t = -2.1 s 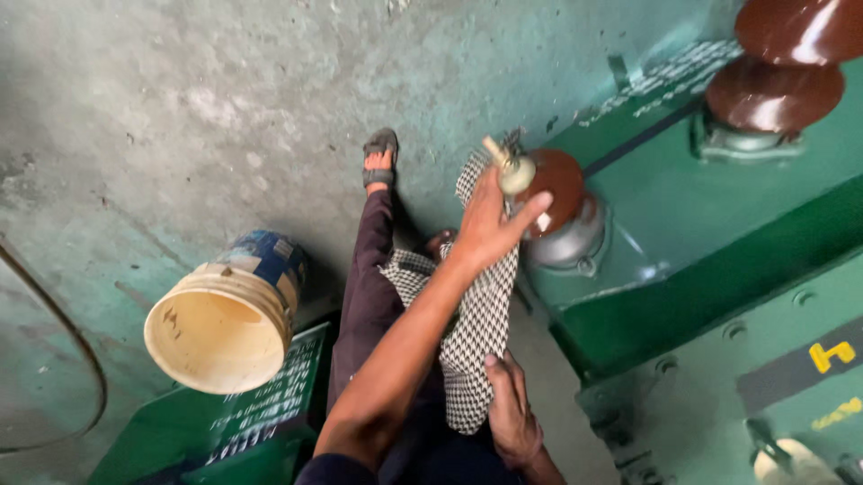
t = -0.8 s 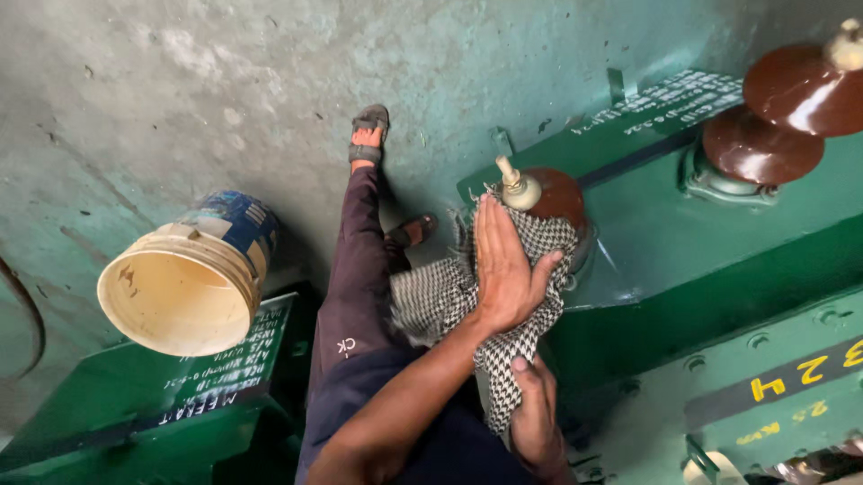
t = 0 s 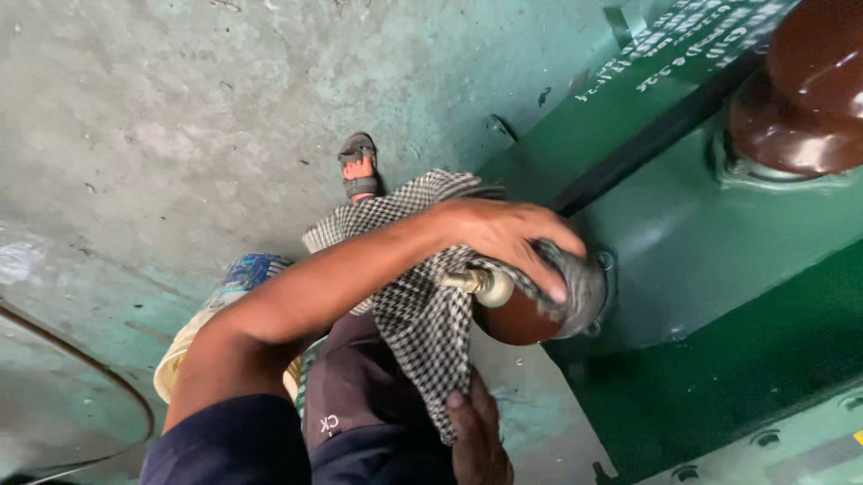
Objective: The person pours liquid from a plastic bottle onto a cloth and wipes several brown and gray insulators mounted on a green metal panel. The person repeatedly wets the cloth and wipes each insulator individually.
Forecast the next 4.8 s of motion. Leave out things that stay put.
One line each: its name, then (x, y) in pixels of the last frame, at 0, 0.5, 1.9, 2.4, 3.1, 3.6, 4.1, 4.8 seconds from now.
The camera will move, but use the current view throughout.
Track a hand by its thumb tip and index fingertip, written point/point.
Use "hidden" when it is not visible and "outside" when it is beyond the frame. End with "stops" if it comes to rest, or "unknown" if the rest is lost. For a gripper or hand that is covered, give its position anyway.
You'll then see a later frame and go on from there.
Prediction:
black and white checkered cloth: (425, 296) (419, 303) (407, 291) (370, 317) (429, 339) (447, 320) (448, 285) (455, 261)
left hand: (540, 283)/(583, 250) (562, 292)/(579, 271) (427, 220)/(434, 196) (427, 212)/(422, 209) (475, 232)/(476, 178) (523, 276)/(510, 247) (503, 247)/(516, 199) (498, 293)/(529, 261)
right hand: (454, 426)/(452, 397) (420, 434)/(421, 411) (390, 412)/(394, 401) (372, 426)/(376, 420) (417, 440)/(418, 425) (431, 420)/(442, 415) (416, 382)/(422, 364) (394, 419)/(388, 411)

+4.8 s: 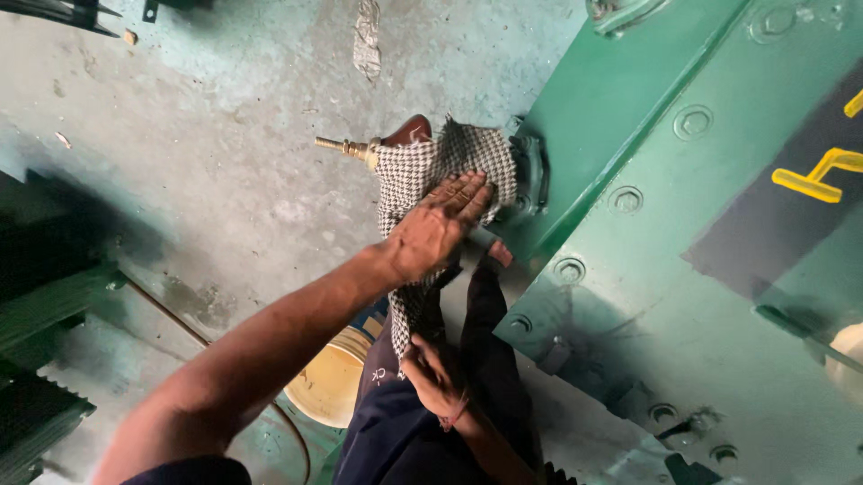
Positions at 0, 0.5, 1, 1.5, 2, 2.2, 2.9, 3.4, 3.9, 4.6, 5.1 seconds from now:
black and white checkered cloth: (418, 195) (425, 260) (422, 267) (459, 269) (452, 286) (421, 288) (455, 251) (478, 269) (474, 278) (432, 248) (419, 242)
left hand: (463, 215)/(480, 178) (460, 198)/(478, 159) (465, 178)/(481, 134) (495, 210)/(498, 157) (485, 235)/(498, 182) (461, 215)/(476, 175) (479, 176)/(482, 156) (513, 159)/(507, 118) (496, 182)/(495, 134) (465, 169)/(462, 144) (449, 200)/(448, 178)
right hand: (411, 357)/(403, 348) (427, 356)/(420, 349) (415, 336)/(409, 328) (428, 358)/(423, 343) (448, 365)/(444, 348) (446, 362)/(437, 347) (433, 320)/(430, 306) (454, 331)/(457, 307) (464, 337)/(467, 329) (428, 326)/(423, 319) (375, 290)/(385, 275)

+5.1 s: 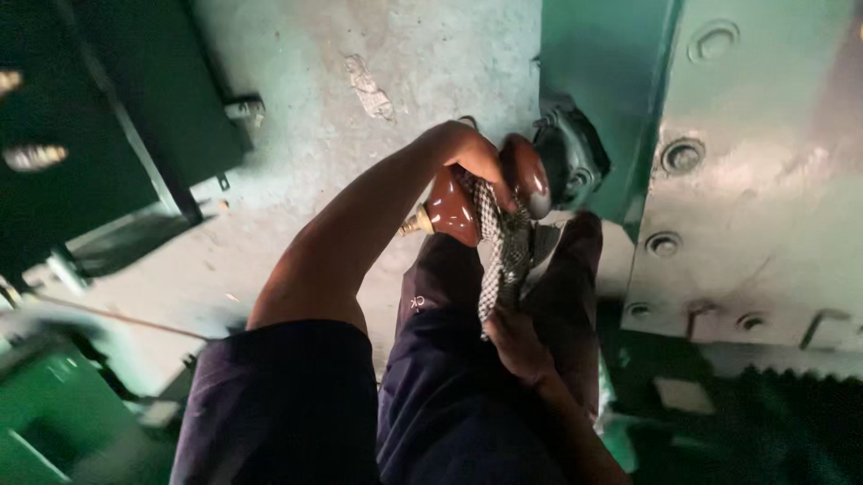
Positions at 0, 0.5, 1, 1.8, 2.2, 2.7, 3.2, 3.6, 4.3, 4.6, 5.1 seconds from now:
black and white checkered cloth: (502, 249) (471, 266) (473, 244) (424, 245) (424, 195) (321, 232) (393, 203) (423, 191) (485, 179) (486, 151) (463, 174)
left hand: (506, 200)/(494, 177) (433, 209)/(445, 208) (427, 185)/(440, 186) (447, 191)/(454, 188) (394, 96)/(416, 105) (363, 152)/(403, 138) (466, 129)/(508, 118) (546, 212)/(588, 236) (484, 201)/(491, 215) (486, 180)/(488, 193) (466, 243)/(479, 245)
right hand: (489, 310)/(490, 291) (435, 331)/(432, 329) (438, 305)/(435, 297) (378, 270)/(372, 259) (343, 249)/(340, 250) (197, 307)/(201, 292) (362, 277)/(364, 250) (348, 160)/(346, 144) (422, 107)/(414, 94) (428, 102)/(408, 101) (397, 87)/(381, 83)

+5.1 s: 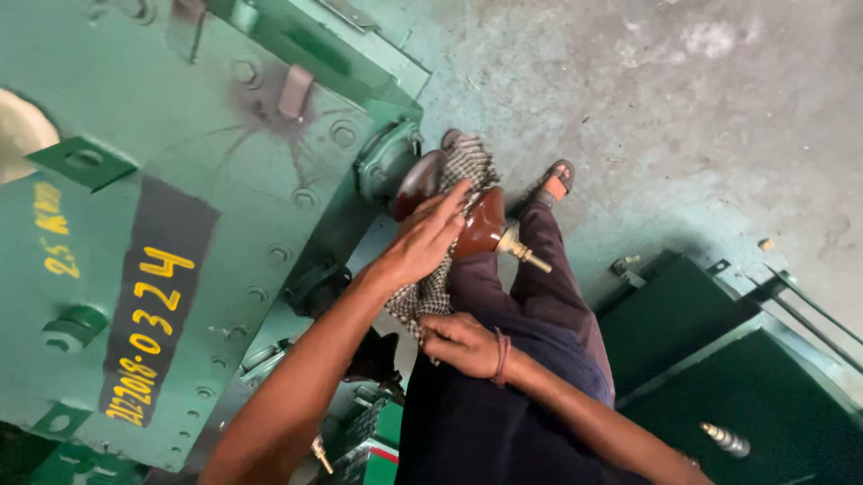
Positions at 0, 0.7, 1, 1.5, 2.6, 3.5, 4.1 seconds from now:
black and white checkered cloth: (438, 249) (446, 284) (444, 274) (445, 279) (519, 294) (461, 271) (429, 246)
left hand: (487, 191)/(493, 155) (451, 248)/(454, 212) (460, 238)/(491, 217) (453, 251)/(490, 225) (465, 246)/(480, 232) (451, 219)/(440, 179) (432, 180)/(454, 153)
right hand: (422, 339)/(432, 342) (421, 376)/(430, 371) (420, 355)/(423, 351) (413, 360)/(412, 356) (528, 402)/(540, 401) (514, 369)/(525, 366) (453, 326)/(464, 326)

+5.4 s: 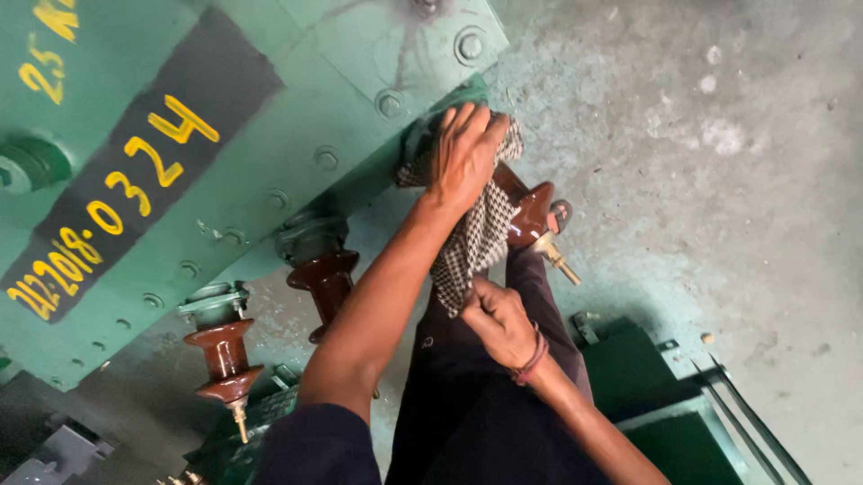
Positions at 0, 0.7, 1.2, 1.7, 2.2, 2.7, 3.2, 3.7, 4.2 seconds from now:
black and white checkered cloth: (475, 226) (472, 255) (518, 291) (494, 296) (481, 278) (478, 274) (473, 276) (506, 230) (461, 294)
left hand: (472, 152)/(488, 124) (441, 205)/(427, 175) (530, 195)/(515, 193) (519, 225)/(495, 229) (536, 226)/(553, 183) (536, 227)/(550, 181) (543, 227)/(554, 173) (552, 225)/(534, 221) (461, 247)/(472, 217)
right hand: (458, 309)/(467, 316) (480, 352)/(491, 355) (524, 388)/(538, 391) (488, 382)/(500, 380) (469, 368)/(481, 369) (458, 342)/(470, 345) (463, 337)/(478, 342) (484, 284)/(481, 300) (452, 356)/(465, 359)

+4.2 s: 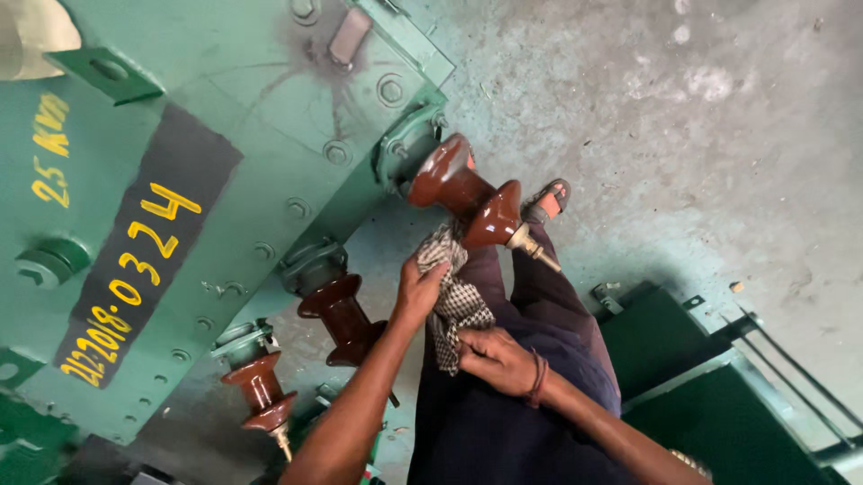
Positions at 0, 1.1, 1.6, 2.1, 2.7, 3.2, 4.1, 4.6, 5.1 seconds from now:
black and white checkered cloth: (456, 296) (478, 286) (472, 280) (450, 250) (457, 270) (474, 262) (474, 243) (509, 232) (497, 227)
left hand: (448, 253)/(453, 222) (450, 219)/(439, 180) (461, 245)/(500, 206) (473, 242)/(487, 236) (446, 272)/(481, 249) (454, 266)/(487, 207) (442, 259)/(458, 225) (481, 242)/(497, 224) (466, 247)/(484, 224)
right hand: (458, 356)/(470, 357) (519, 388)/(530, 384) (479, 374)/(486, 369) (463, 358)/(470, 358) (430, 368)/(433, 358) (416, 374)/(422, 372) (514, 186)/(527, 204) (495, 206)/(506, 215) (479, 203)/(484, 207)

